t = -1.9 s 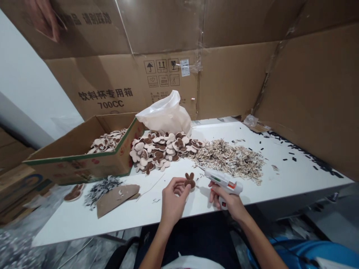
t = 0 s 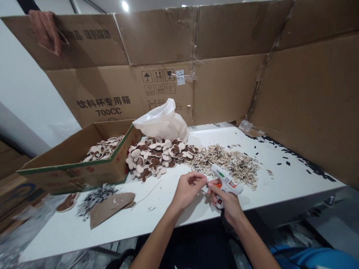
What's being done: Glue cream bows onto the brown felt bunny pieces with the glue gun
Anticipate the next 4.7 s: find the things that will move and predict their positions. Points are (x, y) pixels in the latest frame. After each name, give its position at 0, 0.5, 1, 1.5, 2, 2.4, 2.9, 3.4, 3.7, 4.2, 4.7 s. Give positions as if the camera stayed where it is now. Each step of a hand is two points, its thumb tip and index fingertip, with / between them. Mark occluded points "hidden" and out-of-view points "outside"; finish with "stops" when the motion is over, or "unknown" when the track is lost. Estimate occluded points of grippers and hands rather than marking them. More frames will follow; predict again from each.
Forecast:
small cream bow: (208, 182) (208, 185) (210, 189) (210, 188) (207, 185) (208, 186) (207, 186) (209, 186) (207, 185) (205, 187) (204, 188)
left hand: (209, 179)/(208, 181) (207, 184)/(210, 188) (208, 188)/(209, 194) (208, 189)/(209, 194) (205, 188)/(207, 185) (205, 189)/(209, 189) (205, 188)/(207, 191) (207, 189)/(207, 190) (205, 186)/(207, 190) (203, 188)/(206, 187) (201, 190)/(202, 195)
right hand: (209, 183)/(209, 187) (210, 183)/(210, 188) (210, 183)/(211, 189) (210, 182)/(212, 189) (209, 185)/(210, 192) (209, 185)/(210, 194) (209, 187)/(209, 189) (209, 187)/(210, 191) (208, 188)/(209, 188) (207, 188)/(208, 191) (205, 189)/(206, 190)

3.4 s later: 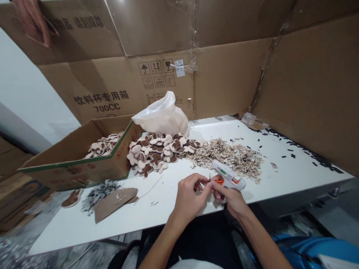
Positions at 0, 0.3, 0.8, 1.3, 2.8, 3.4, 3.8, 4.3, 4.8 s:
white hot glue gun: (227, 178) (227, 178) (227, 178) (224, 179) (227, 179) (225, 179) (224, 179) (221, 178) (218, 180)
small cream bow: (211, 181) (209, 180) (207, 181) (206, 182) (208, 179) (206, 180) (205, 181) (202, 182) (201, 184)
left hand: (209, 183)/(209, 185) (207, 181)/(209, 185) (205, 182)/(208, 181) (203, 185)/(204, 189) (112, 181)/(111, 184) (114, 183)/(110, 181) (198, 181)/(197, 183) (202, 180)/(203, 181) (201, 185)/(201, 181)
right hand: (211, 181)/(212, 185) (210, 183)/(211, 183) (209, 182)/(210, 186) (207, 183)/(208, 184) (210, 182)/(211, 179) (209, 182)/(211, 181) (208, 184)/(209, 184) (209, 180)/(208, 185) (204, 185)/(206, 189)

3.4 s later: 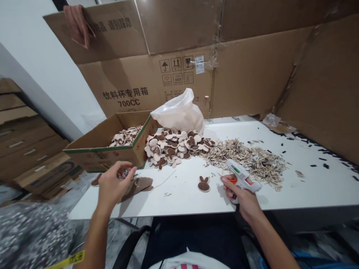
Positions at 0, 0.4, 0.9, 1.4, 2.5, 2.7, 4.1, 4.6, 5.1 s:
white hot glue gun: (242, 179) (240, 178) (237, 177) (234, 179) (236, 177) stops
small cream bow: (220, 177) (219, 177) (217, 178) (215, 180) (206, 176) (206, 176) (207, 178) (207, 178) hidden
left hand: (135, 168)/(131, 166) (212, 176)/(212, 179) (218, 176)/(217, 178) (216, 181)/(215, 177) (203, 175)/(206, 178) (203, 176)/(206, 178) (203, 177)/(206, 180) (206, 188)/(210, 181) (205, 188)/(209, 183)
right hand: (224, 179)/(225, 179) (222, 181)/(223, 181) (224, 177)/(222, 182) (218, 181)/(220, 186) (221, 177)/(222, 180) stops

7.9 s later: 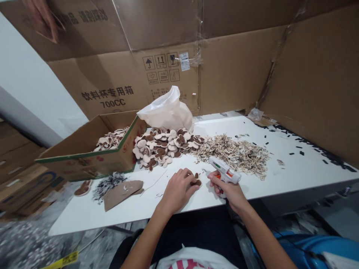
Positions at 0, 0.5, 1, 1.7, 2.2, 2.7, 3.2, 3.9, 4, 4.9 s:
white hot glue gun: (225, 173) (224, 172) (224, 172) (216, 180) stops
brown felt bunny piece: (196, 181) (194, 180) (192, 178) (184, 170) stops
small cream bow: hidden (194, 178) (192, 177) (184, 168) stops
left hand: (198, 186)/(197, 186) (195, 187)/(193, 177) (195, 184)/(192, 171) (185, 173)/(181, 170) stops
right hand: (210, 175)/(212, 177) (210, 174)/(212, 177) (210, 174)/(211, 177) (207, 182)/(206, 192) (208, 188)/(210, 199) stops

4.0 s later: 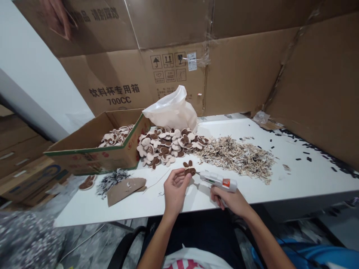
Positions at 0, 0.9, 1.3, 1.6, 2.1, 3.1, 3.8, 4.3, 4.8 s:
white hot glue gun: (220, 182) (220, 182) (220, 182) (219, 183) (219, 183) (229, 176) (244, 171) stops
brown felt bunny piece: (190, 169) (189, 169) (189, 169) (189, 169) (189, 169) (206, 179) (221, 176) stops
small cream bow: (189, 167) (189, 167) (189, 167) (188, 167) (189, 167) (207, 179) (224, 175) stops
left hand: (191, 174)/(186, 171) (190, 175)/(185, 171) (190, 174)/(185, 171) (190, 174)/(185, 171) (190, 174)/(185, 171) (202, 184)/(202, 177) (205, 186)/(208, 176) (208, 193)/(211, 188) (203, 184)/(207, 183)
right hand: (213, 191)/(214, 199) (213, 190)/(215, 200) (213, 190)/(215, 200) (212, 190)/(214, 200) (212, 190)/(213, 199) (217, 176)/(215, 181) (226, 170)/(228, 173) stops

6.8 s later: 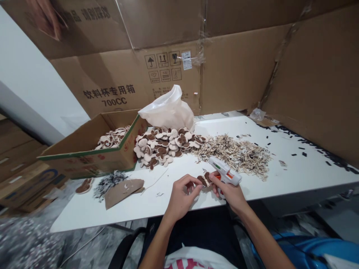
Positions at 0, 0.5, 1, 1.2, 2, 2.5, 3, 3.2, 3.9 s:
left hand: (202, 186)/(202, 186) (201, 185)/(200, 184) (203, 187)/(203, 189) (205, 186)/(201, 194) (204, 186)/(200, 194) (204, 186)/(198, 195) (205, 188)/(203, 189) (198, 182)/(197, 174) (196, 184)/(198, 184)

